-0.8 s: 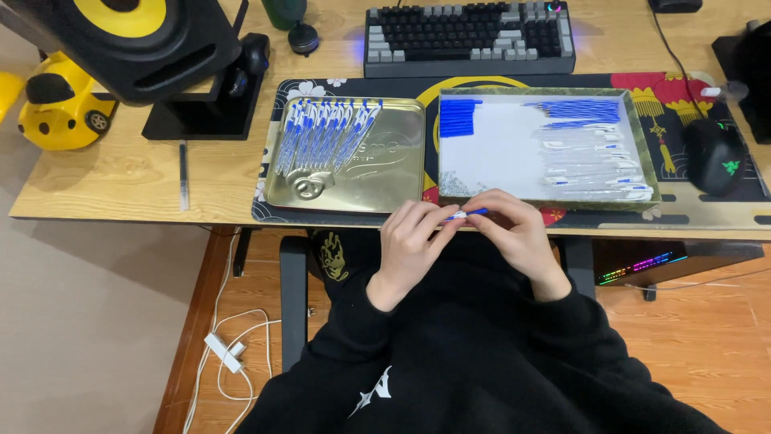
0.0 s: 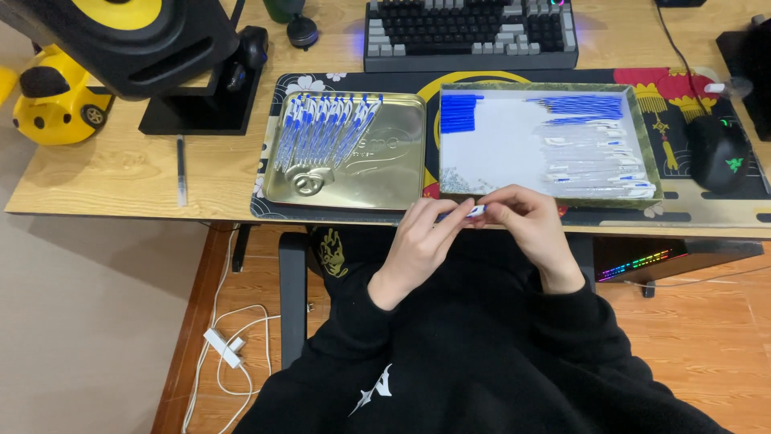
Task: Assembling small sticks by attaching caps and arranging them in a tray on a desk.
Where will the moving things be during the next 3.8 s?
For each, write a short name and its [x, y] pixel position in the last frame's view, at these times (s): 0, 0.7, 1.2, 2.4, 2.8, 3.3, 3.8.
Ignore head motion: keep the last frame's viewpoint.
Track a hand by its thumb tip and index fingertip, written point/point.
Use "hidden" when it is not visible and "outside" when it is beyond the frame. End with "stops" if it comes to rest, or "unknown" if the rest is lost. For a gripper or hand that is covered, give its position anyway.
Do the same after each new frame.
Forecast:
small blue plastic stick cap: [487, 209] [488, 209] [494, 209] [496, 208] [500, 218] hidden hidden
right hand: [481, 205]/[480, 200] [481, 207]/[477, 202] [483, 210]/[479, 205] [483, 214]/[479, 202] [471, 228]/[481, 172] [505, 225]/[511, 157] [469, 232]/[483, 166]

